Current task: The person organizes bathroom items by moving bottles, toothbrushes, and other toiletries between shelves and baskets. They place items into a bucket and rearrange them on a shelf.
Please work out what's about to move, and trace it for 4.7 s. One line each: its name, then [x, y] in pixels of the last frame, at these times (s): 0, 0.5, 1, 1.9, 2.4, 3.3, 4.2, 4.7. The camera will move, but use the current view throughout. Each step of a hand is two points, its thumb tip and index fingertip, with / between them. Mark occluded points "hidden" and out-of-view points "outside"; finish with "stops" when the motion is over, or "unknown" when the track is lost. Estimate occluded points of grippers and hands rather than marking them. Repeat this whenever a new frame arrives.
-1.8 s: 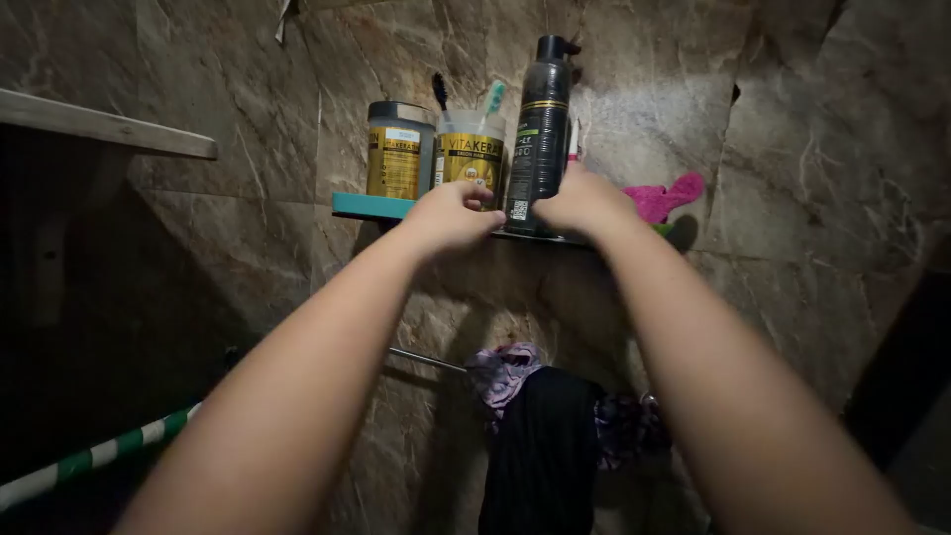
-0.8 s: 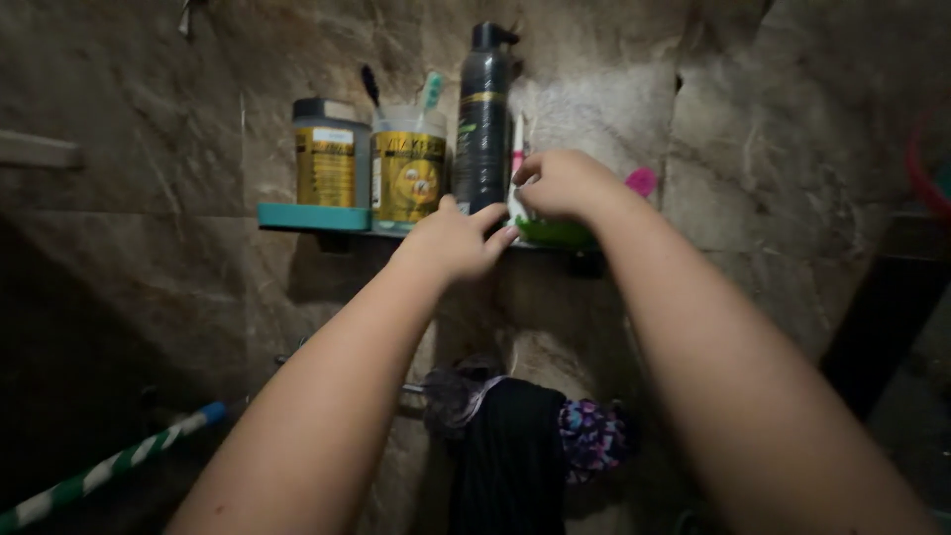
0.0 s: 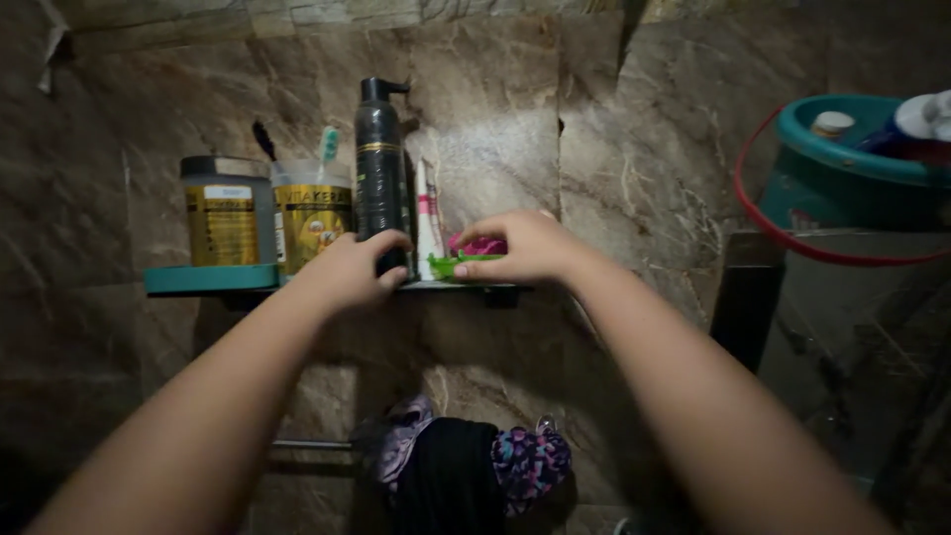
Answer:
black pump shampoo bottle: [380, 178] [375, 180] [382, 182] [409, 282] stops
green soap dish with pink scrub glove and orange soap: [478, 259] [479, 255] [486, 261] [497, 270] [532, 361] outside outside outside
left hand: [406, 275]/[407, 245] [403, 276]/[396, 236] [416, 255]/[350, 191] [454, 237]/[447, 234] [479, 302]/[481, 327] outside outside outside
right hand: [462, 278]/[460, 249] [467, 283]/[474, 270] [485, 290]/[479, 271] [527, 314]/[503, 284] [553, 438]/[528, 323] outside outside outside

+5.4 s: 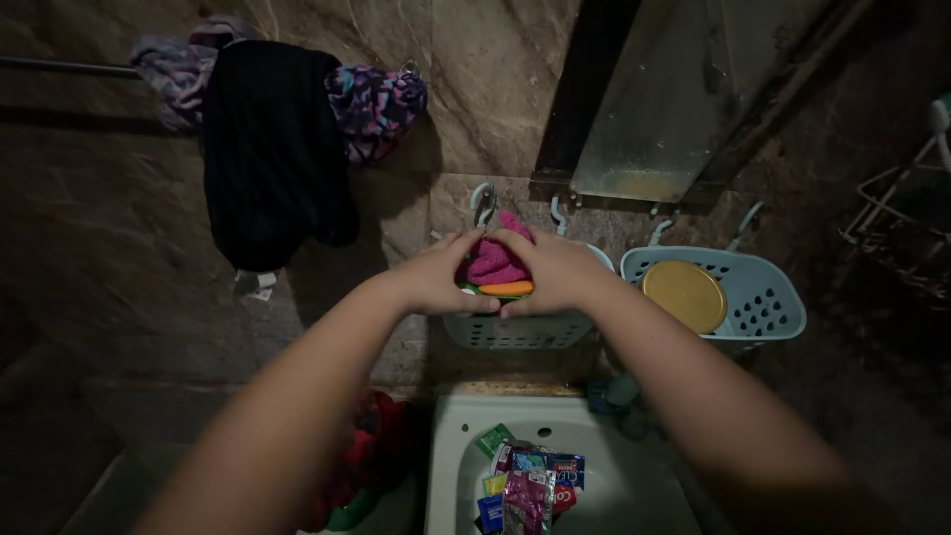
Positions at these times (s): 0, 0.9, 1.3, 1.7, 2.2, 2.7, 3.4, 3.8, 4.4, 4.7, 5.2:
green soap dish with pink scrub glove and orange soap: [498, 267] [449, 148] [449, 148] [449, 148] hidden hidden hidden hidden hidden hidden hidden
left hand: [491, 313]/[479, 226] [121, 10]/outside outside outside outside outside outside outside outside outside outside
right hand: [505, 323]/[491, 233] outside outside outside outside outside outside outside outside outside outside

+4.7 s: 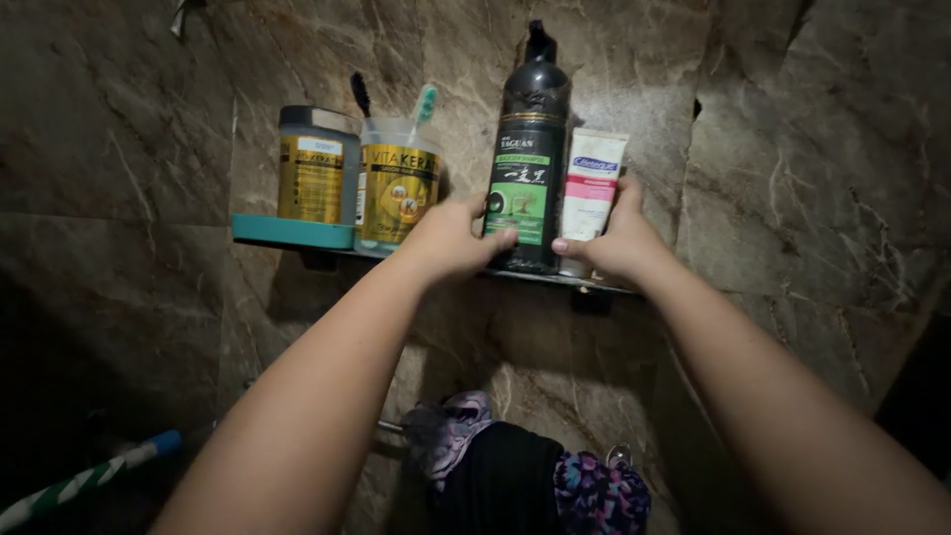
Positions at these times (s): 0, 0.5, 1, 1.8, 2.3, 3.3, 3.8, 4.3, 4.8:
black pump shampoo bottle: [528, 160] [518, 144] stops
white and pink tube: [590, 199] [585, 192] [573, 184] [568, 181] [566, 179] [563, 185] [567, 181] [567, 179] [604, 173]
open gold-label jar holding toothbrushes: [398, 187] [396, 185] [426, 183] stops
gold-label keratin jar with black lid: [318, 169] [318, 169] [318, 169] [309, 164] [318, 156] [361, 164] [376, 162] [375, 165] [359, 157]
teal plastic tray: [293, 232] [293, 232] [293, 232] [318, 229] [315, 224] [354, 233] [365, 232] [345, 219] [345, 219]
left hand: [510, 240]/[494, 203] [439, 227]/[359, 147] [465, 222]/[389, 148] [346, 197]/[253, 142] [356, 204]/[289, 180] [399, 210]/[318, 188] [403, 204]/[338, 183] [436, 215]/[353, 134] [439, 232]/[385, 157]
right hand: [558, 244]/[613, 182] [563, 226]/[625, 172] [560, 222]/[614, 172] [552, 215]/[614, 161] [559, 214]/[615, 169] [563, 218]/[626, 170] [567, 215]/[630, 166] [551, 251]/[627, 142] [550, 252]/[612, 146]

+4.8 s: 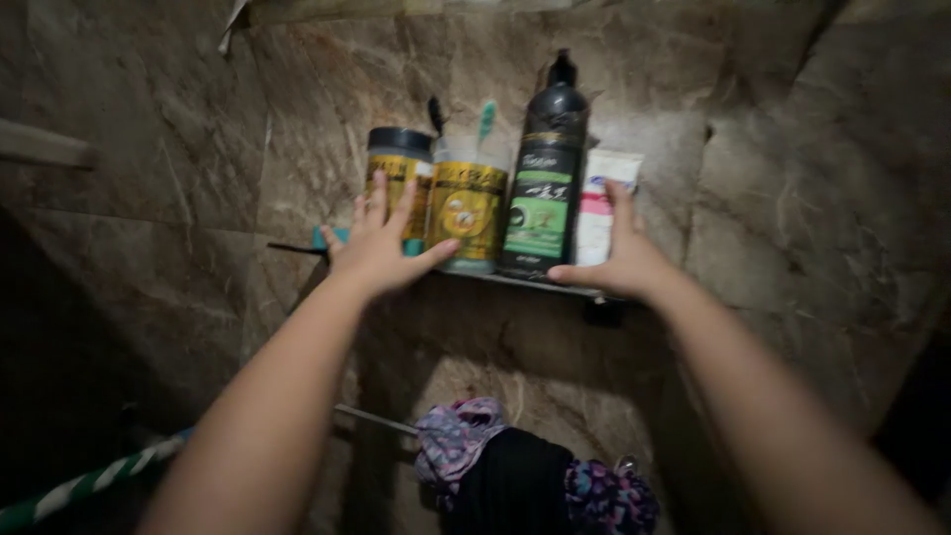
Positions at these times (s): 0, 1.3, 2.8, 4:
left hand: [454, 254]/[405, 182] [383, 193]/[365, 185] unknown
right hand: [558, 277]/[618, 179] [636, 310]/[650, 261] outside unknown

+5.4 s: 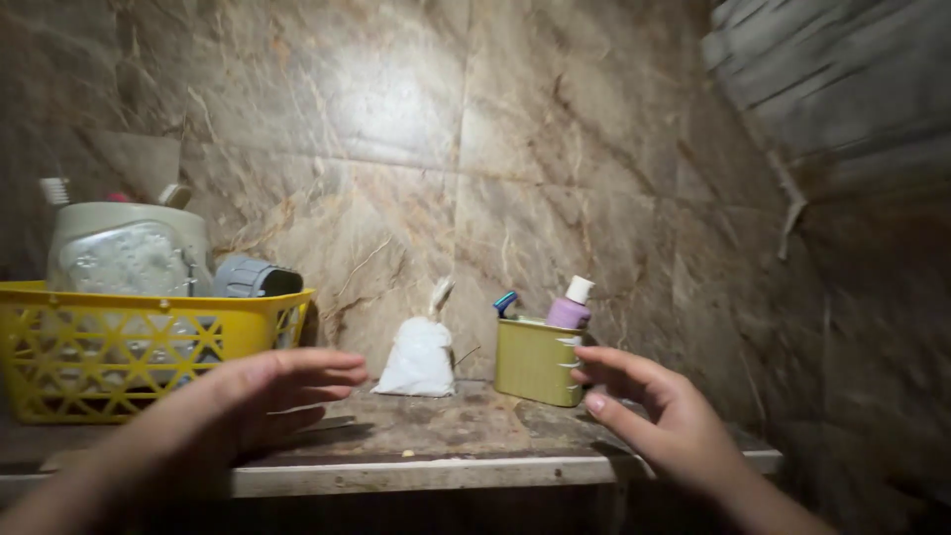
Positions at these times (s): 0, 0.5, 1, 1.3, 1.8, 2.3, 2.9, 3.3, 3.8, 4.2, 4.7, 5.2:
olive tin holding purple bottle and razor: [538, 361] [538, 361] [538, 361] [538, 361] [570, 395] [588, 399] [601, 389] stops
small knotted white bag: [418, 358] [418, 358] [418, 358] [418, 358] [418, 358] [418, 358] [418, 358] [418, 358] [451, 380] [506, 363] [550, 379] [559, 382]
left hand: [265, 367]/[339, 366] [356, 378]/[408, 387] [338, 370]/[403, 389] [344, 383]/[402, 394] [335, 391]/[394, 405] [331, 407]/[388, 421] [332, 404]/[389, 419] [341, 395]/[393, 413] [437, 350]/[428, 373] [507, 379]/[488, 347] [547, 386]/[523, 359] [554, 319]/[518, 284]
right hand: [597, 406]/[581, 359] [612, 435]/[600, 392] [617, 411]/[608, 367] [608, 393]/[628, 343] [581, 396]/[625, 340] [608, 394]/[635, 344] [621, 386]/[645, 341] [565, 348]/[582, 296] [437, 389]/[470, 351] [502, 383]/[525, 319] [695, 353]/[697, 311] outside

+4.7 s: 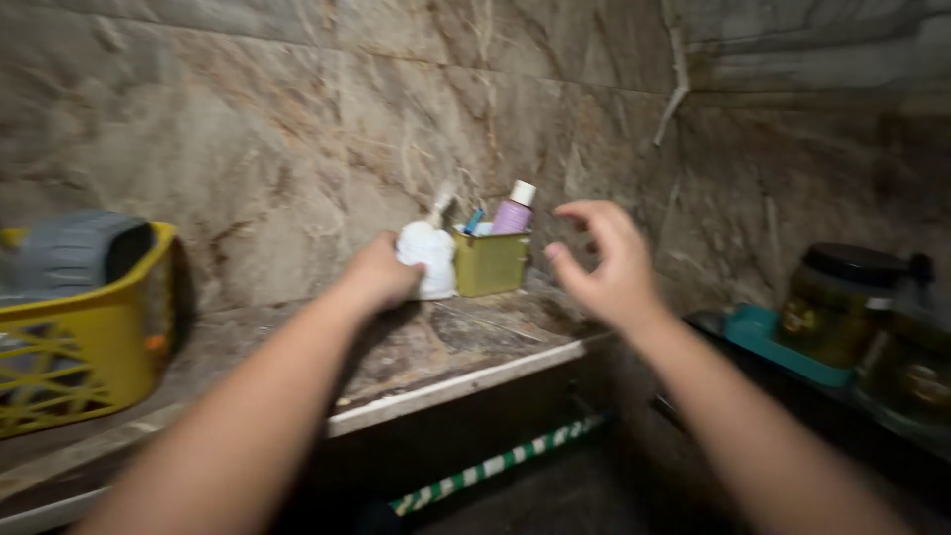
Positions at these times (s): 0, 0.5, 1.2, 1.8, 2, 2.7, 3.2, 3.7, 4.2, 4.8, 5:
gold-label keratin jar with black lid: [835, 308] [835, 308] [835, 308] [835, 308] [836, 266] [833, 268] [814, 228] [787, 153] [485, 191] [351, 217] [345, 212]
left hand: [424, 270]/[399, 243] [433, 216]/[394, 174] [726, 257]/[686, 233] [777, 285]/[743, 223] [817, 290]/[792, 227] [821, 299]/[772, 224] [794, 251]/[746, 177] [743, 173]/[689, 73] [475, 215]/[425, 110] [370, 263]/[322, 151] [371, 265]/[302, 143]
right hand: [555, 251]/[563, 214] [715, 262]/[728, 228] [905, 303]/[912, 258] [877, 303]/[885, 257] [881, 267]/[889, 237] [872, 265]/[888, 224] [833, 207]/[830, 157] [705, 122]/[735, 76] [443, 157]/[456, 118] [351, 208]/[378, 158] [351, 254]/[383, 150]

